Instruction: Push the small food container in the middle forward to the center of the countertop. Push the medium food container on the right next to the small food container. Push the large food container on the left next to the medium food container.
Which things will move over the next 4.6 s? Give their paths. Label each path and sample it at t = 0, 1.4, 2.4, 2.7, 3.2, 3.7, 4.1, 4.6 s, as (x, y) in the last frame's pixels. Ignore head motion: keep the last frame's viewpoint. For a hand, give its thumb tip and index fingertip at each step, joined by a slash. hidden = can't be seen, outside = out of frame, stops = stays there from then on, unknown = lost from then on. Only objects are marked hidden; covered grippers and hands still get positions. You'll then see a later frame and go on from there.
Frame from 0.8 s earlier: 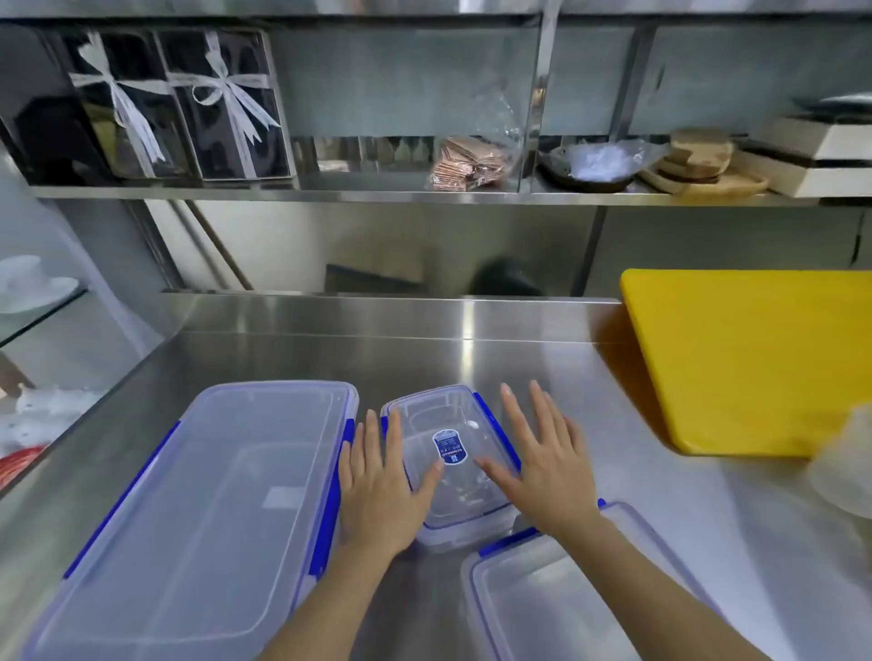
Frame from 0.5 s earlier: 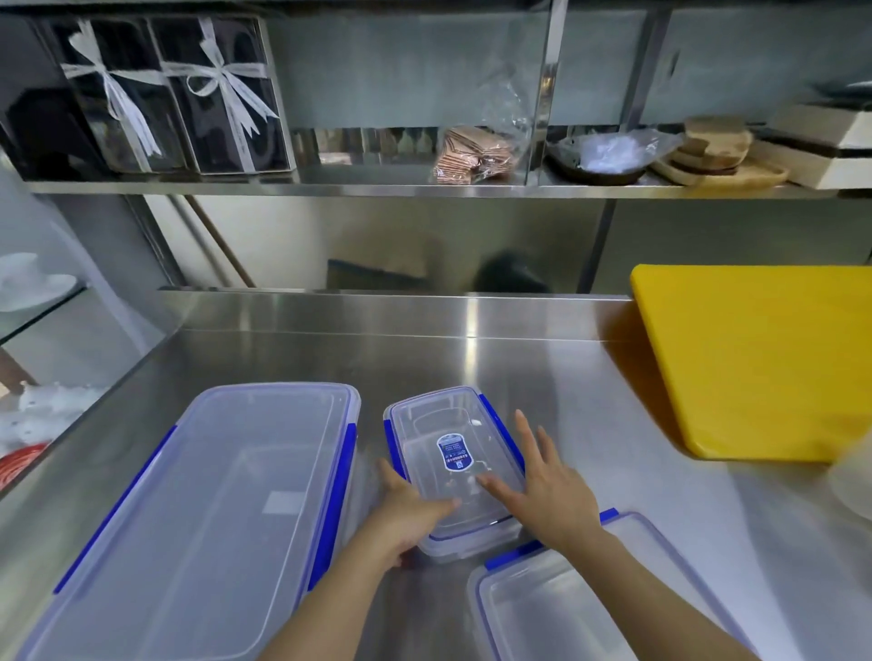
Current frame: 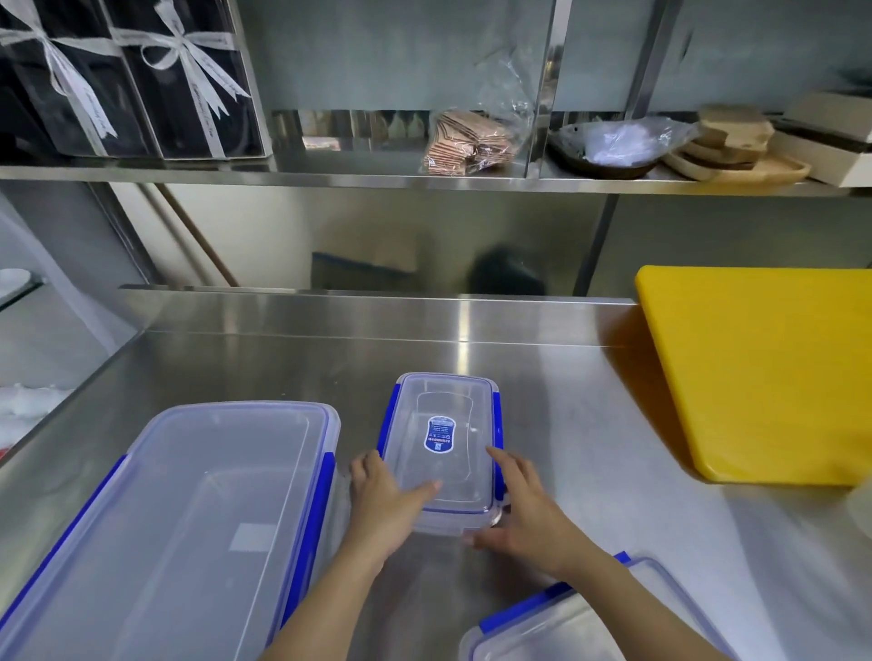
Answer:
small clear food container with blue label: (440, 447) (454, 364) stops
medium clear food container with blue clips: (599, 638) (599, 638) (608, 616) (618, 606) (591, 438) (576, 369) stops
large clear food container with blue clips: (170, 552) (170, 552) (170, 552) (170, 552) (170, 552) (170, 552) (170, 552) (159, 592)
left hand: (440, 479)/(387, 450) (564, 565)/(535, 481) (554, 596)/(524, 584) outside/(521, 537) (583, 534)/(585, 517) (568, 464)/(555, 389) (558, 439)/(552, 378) (314, 425)/(296, 397)
right hand: (460, 535)/(481, 443) (568, 508)/(604, 442) outside/(680, 608) outside/(702, 583) (625, 517)/(639, 472) (588, 428)/(629, 380) (576, 425)/(615, 374) (381, 473)/(417, 422)

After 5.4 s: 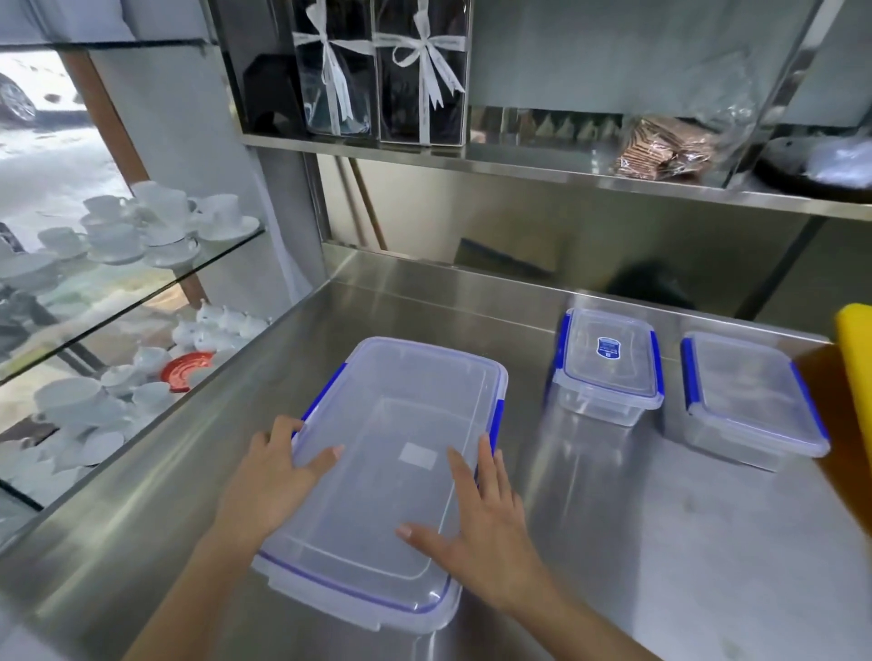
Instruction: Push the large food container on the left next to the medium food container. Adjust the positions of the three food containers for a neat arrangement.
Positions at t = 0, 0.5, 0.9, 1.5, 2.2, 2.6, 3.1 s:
large clear food container with blue clips: (388, 470) (446, 398) (474, 360) (472, 348) (400, 320) (395, 305) (395, 305)
left hand: (340, 443)/(311, 430) (421, 390)/(375, 342) (452, 341)/(429, 314) (421, 336)/(394, 329) (360, 335)/(326, 319) (406, 295)/(385, 279) (584, 363)/(568, 348)
right hand: (411, 530)/(450, 435) (463, 406)/(497, 364) (494, 355)/(521, 325) (510, 355)/(535, 352) (427, 329)/(452, 331) (528, 315)/(540, 317) (610, 374)/(652, 371)

